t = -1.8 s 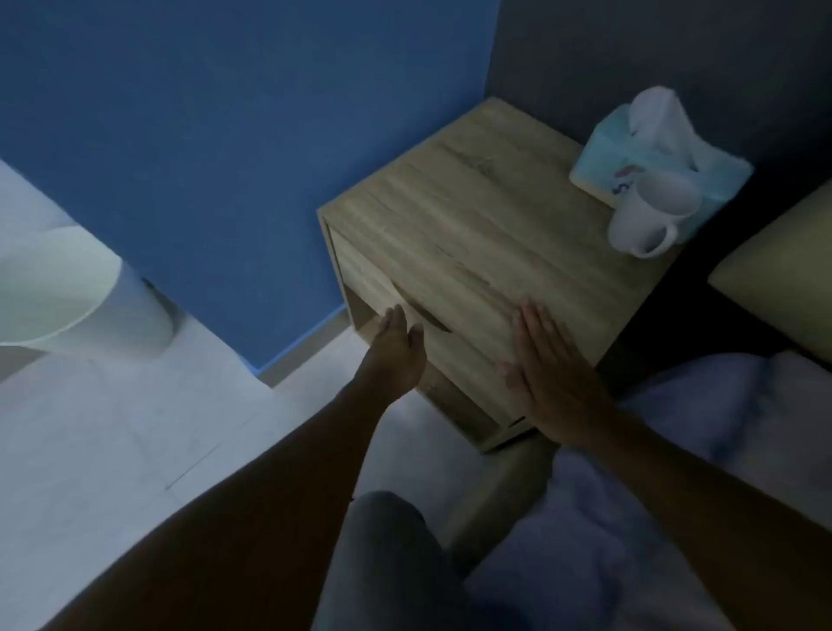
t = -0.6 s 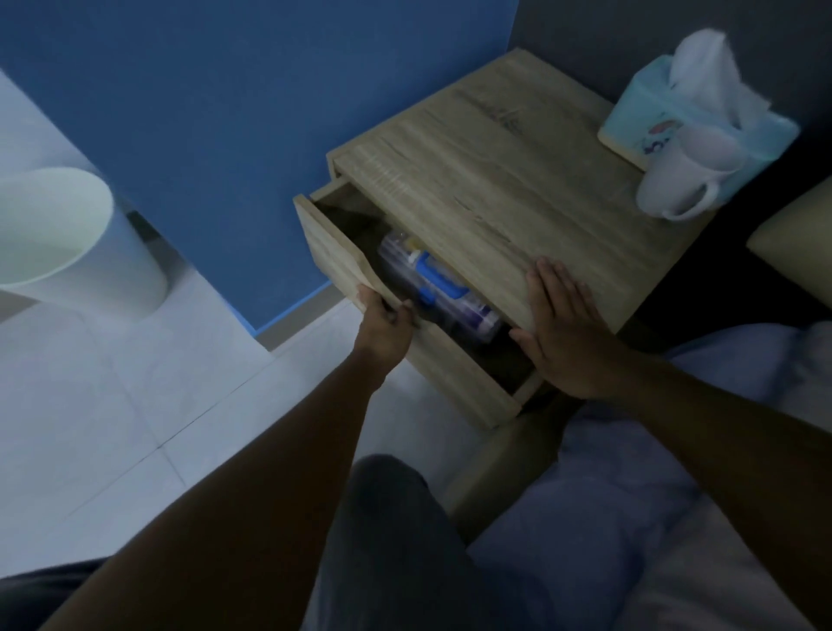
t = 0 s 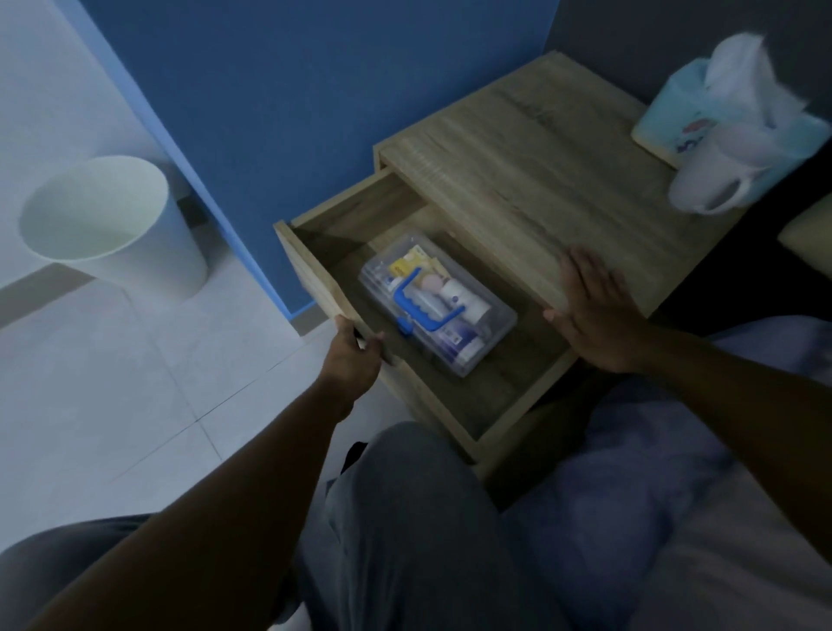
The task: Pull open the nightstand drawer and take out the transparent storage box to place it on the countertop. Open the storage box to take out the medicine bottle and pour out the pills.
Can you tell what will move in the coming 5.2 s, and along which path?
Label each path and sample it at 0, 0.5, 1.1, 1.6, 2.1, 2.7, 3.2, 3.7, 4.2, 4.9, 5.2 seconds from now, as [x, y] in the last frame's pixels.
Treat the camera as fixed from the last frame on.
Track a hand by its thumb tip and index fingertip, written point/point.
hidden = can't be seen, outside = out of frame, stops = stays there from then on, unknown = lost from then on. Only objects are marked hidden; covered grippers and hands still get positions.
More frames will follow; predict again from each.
clear storage box with blue handle: [437, 303] [437, 303] [433, 307] [435, 305] [433, 248] [462, 124] [465, 129] [469, 122] [463, 116] stops
left hand: [382, 334]/[369, 322] [382, 334]/[342, 276] [393, 291]/[382, 250] [392, 265]/[388, 265] [358, 160]/[358, 174] [392, 47]/[397, 56] [408, 63]/[394, 58] [426, 85]/[420, 61] [409, 90]/[416, 59] [429, 122]/[423, 136] [413, 153]/[411, 142]
right hand: [547, 311]/[566, 258] [548, 308]/[567, 261] [453, 332]/[504, 288] [467, 319]/[497, 319] [487, 270]/[494, 267] [522, 125]/[534, 140] [527, 124]/[535, 134] [486, 145]/[513, 107] [484, 143]/[508, 115] [483, 139]/[510, 112] [474, 164]/[511, 111]

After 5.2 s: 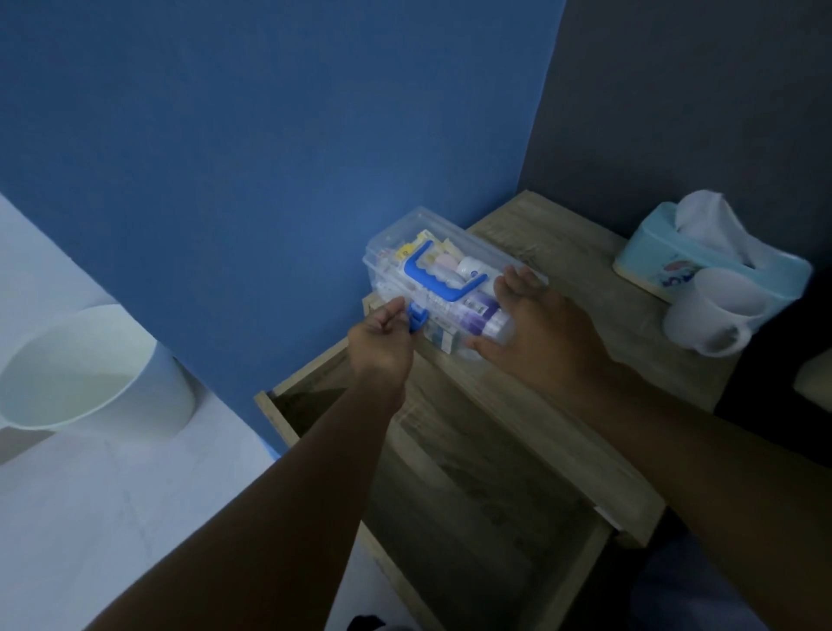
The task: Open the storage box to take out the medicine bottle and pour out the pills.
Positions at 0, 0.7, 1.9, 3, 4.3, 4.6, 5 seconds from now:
small clear pill jar: hidden hidden hidden [471, 268] [663, 367] [653, 379] [635, 371]
round pink jar cap: [447, 263] [447, 263] [447, 263] [472, 259] [676, 351] [665, 363] [670, 350]
left hand: [403, 316]/[401, 303] [424, 324]/[424, 270] [418, 329]/[425, 274] [412, 342]/[423, 274] [643, 333]/[670, 348] [636, 345]/[666, 366] [612, 343]/[650, 368]
right hand: [466, 337]/[497, 279] [517, 256]/[496, 238] [508, 240]/[512, 199] [470, 280]/[459, 247] [690, 407]/[657, 291] [672, 399]/[635, 303] [674, 365]/[647, 329]

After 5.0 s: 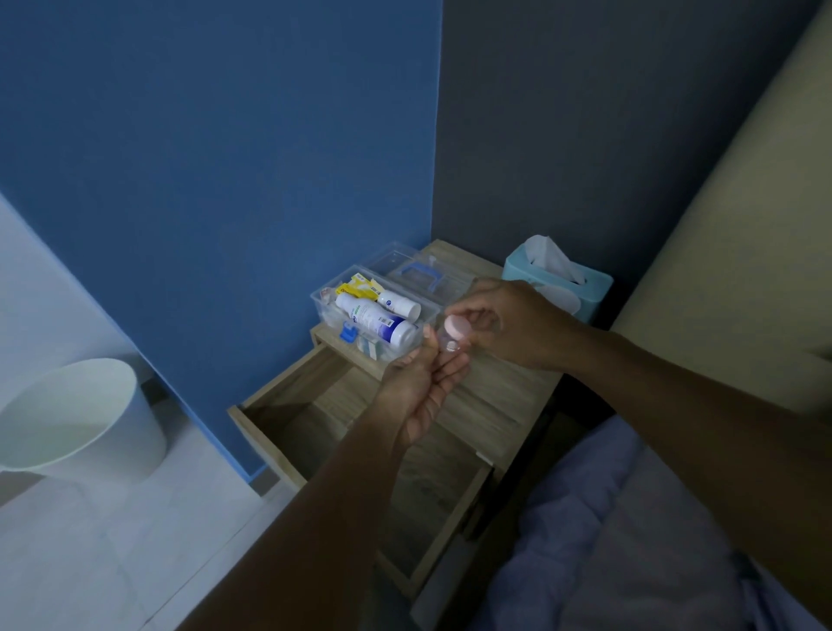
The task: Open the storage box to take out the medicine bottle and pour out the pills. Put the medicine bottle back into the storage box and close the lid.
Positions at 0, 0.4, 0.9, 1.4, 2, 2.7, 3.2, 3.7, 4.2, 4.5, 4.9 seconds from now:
small clear pill jar: [450, 342] [449, 358] [446, 369] [461, 377] [473, 368] stops
round pink jar cap: [458, 327] [480, 325] [497, 390] [500, 394] [508, 387] stops
white mug: [558, 302] [558, 302] [558, 302] [558, 302] [558, 302] [558, 302] [552, 310] [530, 311] [514, 330] [512, 333] [504, 334]
left hand: [436, 328]/[462, 341] [444, 360]/[451, 350] [458, 375]/[448, 358] [468, 379]/[461, 363] [483, 376]/[465, 349] [451, 399]/[446, 370] [452, 397]/[448, 367] [453, 397]/[448, 365] [453, 397]/[447, 366] [454, 397]/[447, 366] [428, 386]/[435, 370]
right hand: [460, 334]/[449, 318] [479, 340]/[475, 313] [488, 398]/[496, 386] [494, 406]/[499, 388] [503, 393]/[510, 369] [529, 372]/[542, 345] [530, 307]/[580, 300] [511, 314]/[546, 298] [498, 336]/[527, 316] [494, 339]/[525, 319] [474, 322]/[520, 280]

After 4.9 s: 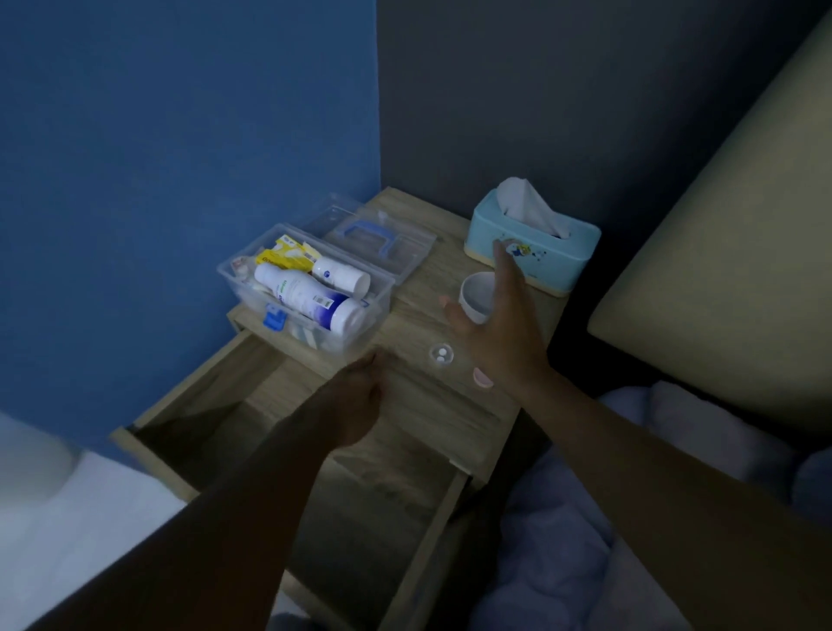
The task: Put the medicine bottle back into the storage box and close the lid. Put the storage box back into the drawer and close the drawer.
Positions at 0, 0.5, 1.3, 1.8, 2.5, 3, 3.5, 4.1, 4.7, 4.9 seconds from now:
left hand: [384, 383]/[392, 360] [256, 355]/[236, 300] [262, 338]/[242, 285] [276, 331]/[259, 309] [256, 296]/[260, 301] [276, 328]/[260, 294] [305, 343]/[267, 297] [236, 251]/[213, 231] [235, 259]/[230, 255] [221, 264]/[217, 261]
right hand: [440, 299]/[499, 240] [371, 267]/[412, 251] [346, 269]/[369, 230] [307, 315]/[320, 271] [318, 316]/[322, 276] [318, 318]/[320, 277] [319, 319]/[320, 278] [341, 284]/[380, 259] [371, 272]/[392, 263] [371, 284]/[392, 272]

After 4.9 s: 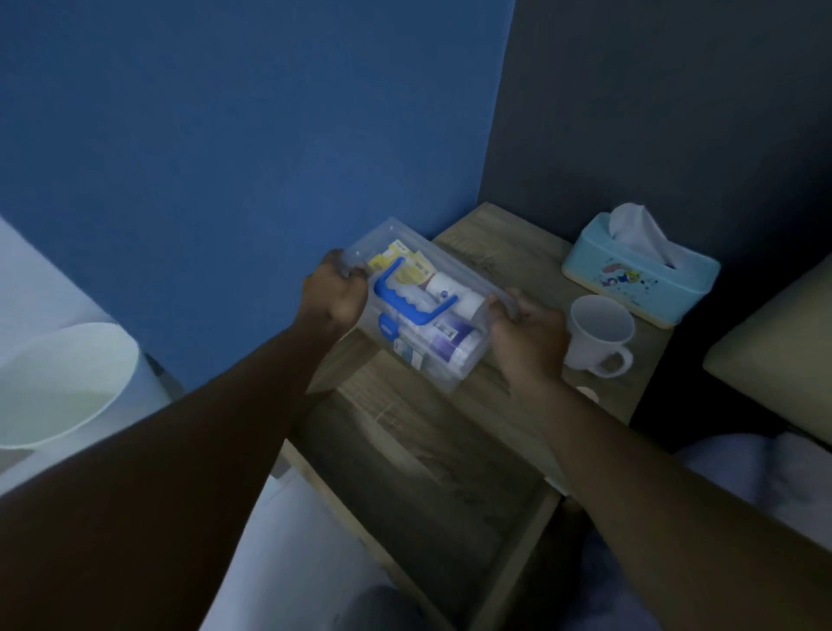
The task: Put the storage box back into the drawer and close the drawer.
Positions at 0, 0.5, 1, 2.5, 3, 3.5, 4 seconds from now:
wooden nightstand drawer: [397, 468] [397, 468] [397, 468] [397, 468] [400, 461] [411, 442] [426, 417]
clear storage box with blue handle: [421, 303] [404, 437] [408, 460] [404, 464] [404, 464] [404, 464] hidden
left hand: [359, 262]/[351, 259] [330, 385]/[320, 378] [357, 421]/[352, 413] [340, 487]/[275, 438] [357, 492]/[319, 456] [405, 441]/[356, 415] [444, 397]/[395, 379]
right hand: [494, 295]/[509, 285] [482, 438]/[494, 419] [472, 472]/[489, 452] [525, 481]/[529, 431] [539, 484]/[528, 435] [531, 475]/[527, 432] [531, 475]/[528, 432]

